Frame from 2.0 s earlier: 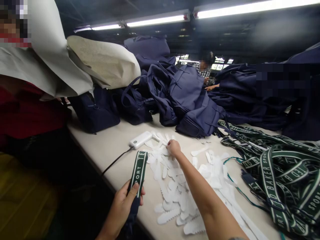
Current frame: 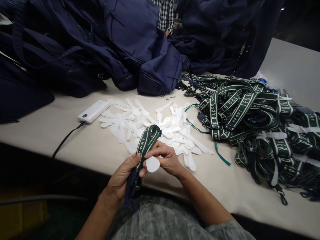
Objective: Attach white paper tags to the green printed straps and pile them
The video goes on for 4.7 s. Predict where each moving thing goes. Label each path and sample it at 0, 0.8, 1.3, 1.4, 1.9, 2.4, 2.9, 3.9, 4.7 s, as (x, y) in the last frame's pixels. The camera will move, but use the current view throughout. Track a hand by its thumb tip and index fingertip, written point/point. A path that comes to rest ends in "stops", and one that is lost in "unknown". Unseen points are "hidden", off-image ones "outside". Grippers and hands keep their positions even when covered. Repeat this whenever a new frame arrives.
green printed strap: (141, 157) (143, 160) (147, 156) (149, 157) (142, 155) (133, 156) (137, 161) (144, 168) (143, 167)
white paper tag: (153, 163) (166, 176) (156, 178) (156, 179) (132, 154) (139, 160) (135, 161) (143, 156) (138, 155)
left hand: (144, 155)/(145, 161) (148, 164)/(145, 161) (148, 164)/(147, 156) (148, 163)/(148, 153) (142, 160)/(141, 158) (133, 159)/(132, 156) (138, 165)/(141, 161) (143, 156)/(144, 158) (137, 149)/(137, 148)
right hand: (146, 160)/(144, 156) (149, 159)/(148, 167) (145, 151)/(146, 161) (145, 152)/(144, 158) (146, 155)/(146, 160) (142, 159)/(140, 157) (139, 171)/(136, 168) (145, 158)/(150, 164) (143, 157)/(140, 158)

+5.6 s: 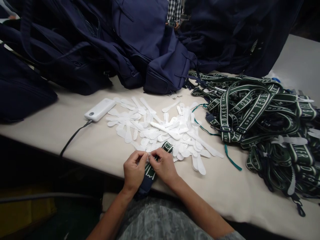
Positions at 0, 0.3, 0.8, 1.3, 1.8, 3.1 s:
white paper tag: (149, 156) (149, 157) (150, 158) (149, 159) (148, 162) (156, 169)
left hand: (147, 154)/(147, 157) (148, 157)/(150, 159) (147, 157)/(150, 159) (149, 157)/(149, 159) (145, 162)/(148, 163) (155, 168)/(154, 169)
right hand: (151, 156)/(150, 158) (151, 156)/(149, 158) (153, 156)/(150, 157) (152, 157)/(151, 159) (151, 162)/(148, 164) (158, 165)/(160, 175)

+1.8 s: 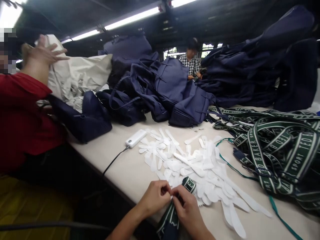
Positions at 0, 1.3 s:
green printed strap: (173, 212) (180, 210)
white paper tag: (171, 196) (180, 206)
left hand: (169, 195)/(171, 197) (179, 204)/(178, 205)
right hand: (175, 196)/(171, 199) (183, 202)/(184, 216)

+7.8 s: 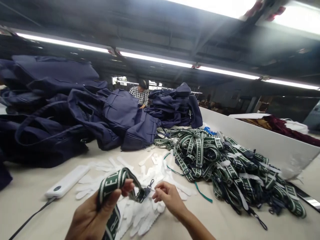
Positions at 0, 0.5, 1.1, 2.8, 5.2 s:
green printed strap: (113, 183) (101, 183) (84, 164) (59, 118) (75, 227)
left hand: (120, 184)/(127, 182) (107, 164)/(111, 165) (84, 159)/(97, 164) unknown
right hand: (154, 189)/(155, 192) (168, 194)/(170, 184) (119, 163)/(116, 160) (133, 139)/(132, 134) unknown

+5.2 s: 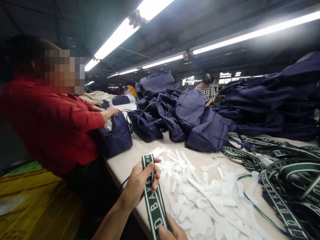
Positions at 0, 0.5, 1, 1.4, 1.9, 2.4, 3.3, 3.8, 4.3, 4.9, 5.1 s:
green printed strap: (154, 197) (171, 191) (156, 212) (159, 204) (164, 195) (166, 189) (164, 202) (165, 201) (194, 219) (172, 204) (170, 200)
left hand: (156, 161)/(160, 161) (153, 171)/(158, 172) unknown

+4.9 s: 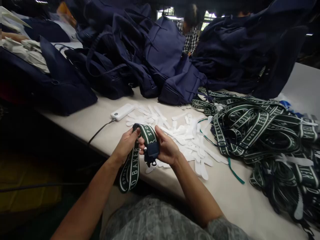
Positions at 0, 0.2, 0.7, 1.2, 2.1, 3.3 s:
left hand: (143, 127)/(141, 132) (143, 126)/(142, 131) (143, 139)/(142, 136) (136, 132)/(139, 138) (125, 131)/(134, 127) (142, 141)/(145, 145)
right hand: (155, 126)/(141, 134) (153, 126)/(141, 133) (150, 125)/(144, 130) (141, 137)/(140, 143) (137, 143)/(135, 155) (153, 146)/(154, 137)

